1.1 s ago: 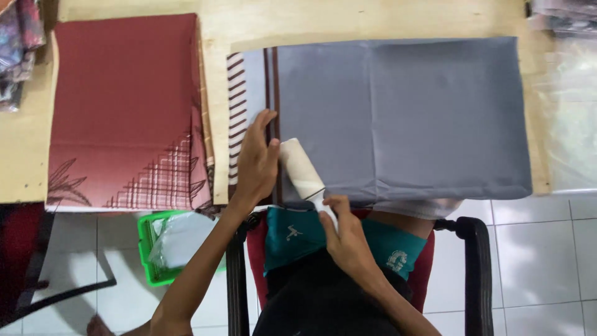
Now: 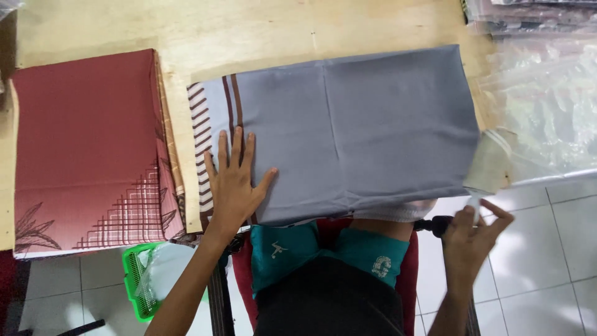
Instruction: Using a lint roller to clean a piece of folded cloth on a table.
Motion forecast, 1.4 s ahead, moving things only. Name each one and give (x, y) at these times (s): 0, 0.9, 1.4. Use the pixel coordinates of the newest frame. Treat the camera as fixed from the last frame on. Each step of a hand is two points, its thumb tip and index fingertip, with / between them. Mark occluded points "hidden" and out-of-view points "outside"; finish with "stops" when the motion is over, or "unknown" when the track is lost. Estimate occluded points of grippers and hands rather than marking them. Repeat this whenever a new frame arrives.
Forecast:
white lint roller: (487, 170) (403, 56) (368, 77)
left hand: (277, 168)/(253, 134) (246, 92)/(235, 65) (254, 96)/(235, 66)
right hand: (463, 209)/(482, 201) (401, 92)/(406, 81) (377, 111)/(379, 104)

